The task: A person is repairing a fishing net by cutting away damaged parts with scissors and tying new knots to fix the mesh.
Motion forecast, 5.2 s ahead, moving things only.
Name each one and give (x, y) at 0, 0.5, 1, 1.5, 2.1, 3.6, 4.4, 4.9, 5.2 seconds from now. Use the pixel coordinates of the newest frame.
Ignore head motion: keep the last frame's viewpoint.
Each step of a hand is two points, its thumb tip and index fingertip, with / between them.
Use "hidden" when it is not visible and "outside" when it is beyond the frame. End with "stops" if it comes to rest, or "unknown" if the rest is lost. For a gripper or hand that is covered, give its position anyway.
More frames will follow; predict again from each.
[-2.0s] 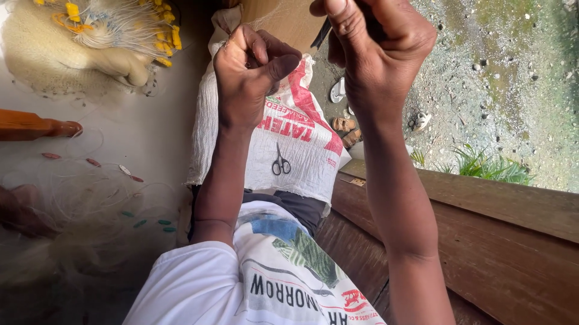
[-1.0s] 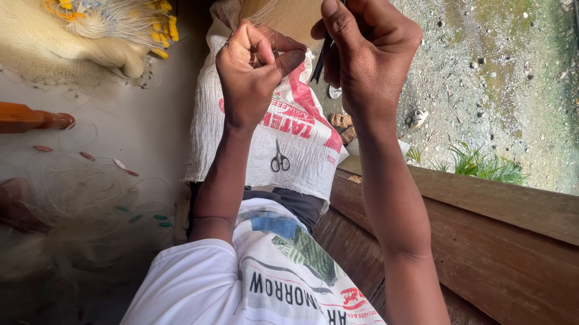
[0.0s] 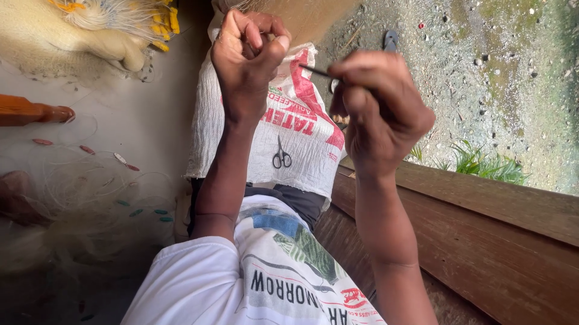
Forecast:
black netting needle: (333, 77) (398, 157) (426, 183) (437, 194) (352, 74) (300, 37) (312, 65) (324, 76) (327, 87)
left hand: (282, 46)/(256, 46) (281, 47)/(252, 49) (281, 48)/(253, 49) (283, 50)/(253, 50) (284, 51)/(255, 50) (286, 55)/(260, 49) stops
right hand: (354, 96)/(345, 82) (430, 185)/(424, 171) (460, 210)/(456, 195) (467, 220)/(471, 208) (348, 79)/(342, 58) (292, 39)/(291, 27) (309, 71)/(310, 61) (314, 82)/(311, 64) (373, 123)/(373, 106)

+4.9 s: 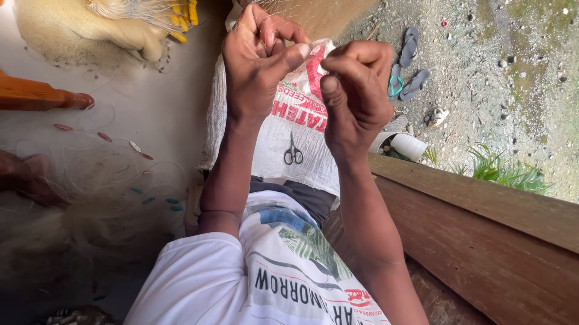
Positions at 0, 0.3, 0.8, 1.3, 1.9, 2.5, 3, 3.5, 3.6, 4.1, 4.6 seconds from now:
black netting needle: (337, 76) (339, 87) (342, 101) (346, 134) (368, 119) (390, 103) (395, 109) (349, 118) (352, 117) (379, 116) (412, 115)
left hand: (302, 53)/(267, 44) (298, 54)/(265, 46) (300, 55)/(267, 48) (299, 57)/(266, 48) (301, 47)/(297, 27) (281, 33)/(288, 23) (295, 20)/(322, 38) (312, 29)/(327, 21) (307, 26)/(317, 20) (304, 50)/(297, 41) (308, 59)/(289, 52)
right hand: (326, 82)/(324, 63) (387, 126)/(387, 109) (324, 86)/(323, 78) (324, 122)/(319, 119) (354, 99)/(350, 96) (368, 89)/(360, 89) (367, 97)/(360, 97) (324, 112)/(319, 113) (328, 111)/(323, 110) (366, 105)/(359, 103) (382, 105)/(375, 106)

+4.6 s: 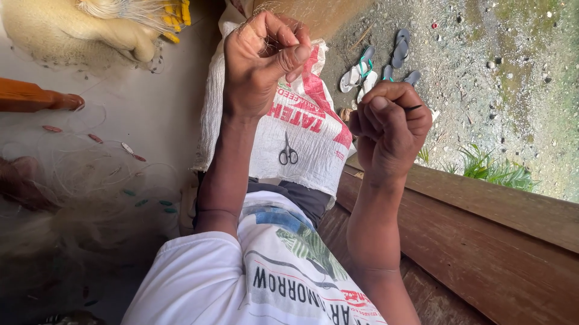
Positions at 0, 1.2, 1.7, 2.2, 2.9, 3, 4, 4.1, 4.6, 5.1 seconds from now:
black netting needle: (407, 109) (354, 45) (307, 41) (311, 38) (300, 36) (330, 63) (295, 32) (294, 32) (297, 31) (294, 35)
golden-brown fishing net: (317, 14) (311, 0) outside outside (296, 6) (301, 8) (296, 3) stops
left hand: (305, 55)/(286, 48) (283, 42)/(269, 39) (283, 44)/(272, 40) (287, 48)/(281, 41) (290, 40)/(284, 39) (290, 36)/(279, 33) (276, 36)/(266, 33) stops
right hand: (378, 100)/(371, 101) (357, 51)/(344, 21) (310, 52)/(300, 23) (310, 41)/(313, 11) (305, 59)/(303, 44) (340, 90)/(340, 74) (294, 39)/(295, 29) (293, 40)/(297, 32) (296, 40)/(303, 35) (292, 43)/(300, 38)

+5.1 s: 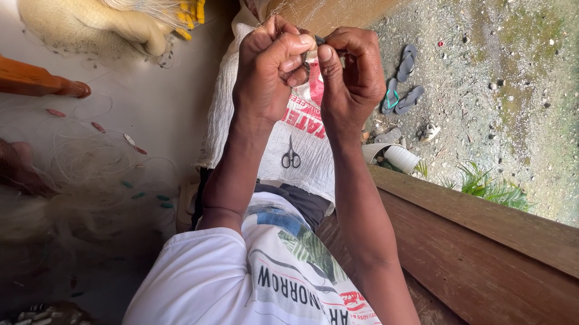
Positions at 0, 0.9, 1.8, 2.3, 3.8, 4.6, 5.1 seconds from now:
black netting needle: (322, 42) (425, 125) (343, 115) (341, 137) (381, 95) (333, 47) (338, 67)
golden-brown fishing net: (327, 13) (329, 19) (336, 24) (337, 25) (332, 29) (325, 23) (332, 25)
left hand: (300, 43)/(293, 40) (309, 53)/(297, 46) (308, 51)/(296, 45) (307, 53)/(297, 46) (308, 51)/(311, 37) (315, 52)/(318, 43) (325, 64)/(333, 57)
right hand: (320, 50)/(328, 46) (432, 127)/(439, 117) (322, 108)/(321, 100) (320, 129)/(318, 123) (375, 99)/(379, 72) (332, 57)/(342, 40) (336, 73)/(340, 62)

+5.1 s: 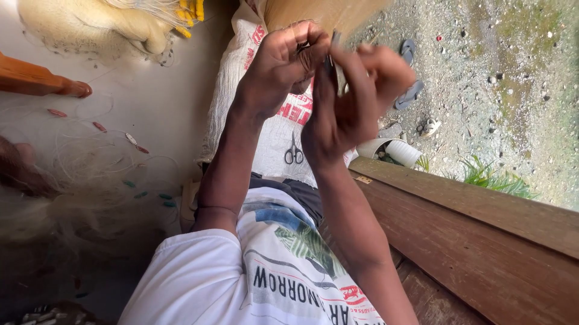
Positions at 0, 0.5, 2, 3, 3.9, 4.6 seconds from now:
black netting needle: (332, 54) (358, 54) (380, 86) hidden outside outside
golden-brown fishing net: (326, 13) (321, 14) (314, 15) (333, 12) outside outside
left hand: (320, 52)/(328, 46) (321, 48)/(323, 51) (329, 58)/(323, 68) (328, 54)/(322, 65) outside outside
right hand: (330, 60)/(333, 48) (358, 56)/(353, 47) (361, 78)/(370, 63) (451, 114)/(448, 123) outside (293, 107)/(288, 107)

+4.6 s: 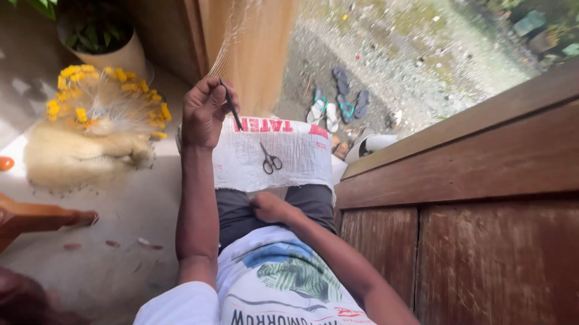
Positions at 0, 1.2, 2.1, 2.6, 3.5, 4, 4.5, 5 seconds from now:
black netting needle: (231, 105) (239, 156) (231, 152) (236, 148) (241, 217) (274, 300) outside (296, 297)
golden-brown fishing net: (249, 52) outside (330, 44) (309, 1) (308, 59) (320, 67) (306, 67) (319, 71)
left hand: (221, 86)/(224, 89) (241, 159)/(242, 154) (233, 158)/(236, 155) (228, 142)/(233, 137) (237, 214)/(237, 207) (201, 193)/(221, 202) (215, 143)/(272, 154) (223, 135)/(228, 131)
right hand: (256, 213)/(253, 212) (264, 234)/(266, 233) (256, 233)/(253, 235) (251, 238)/(246, 240) (263, 247)/(277, 219) (264, 289)/(257, 288) outside outside

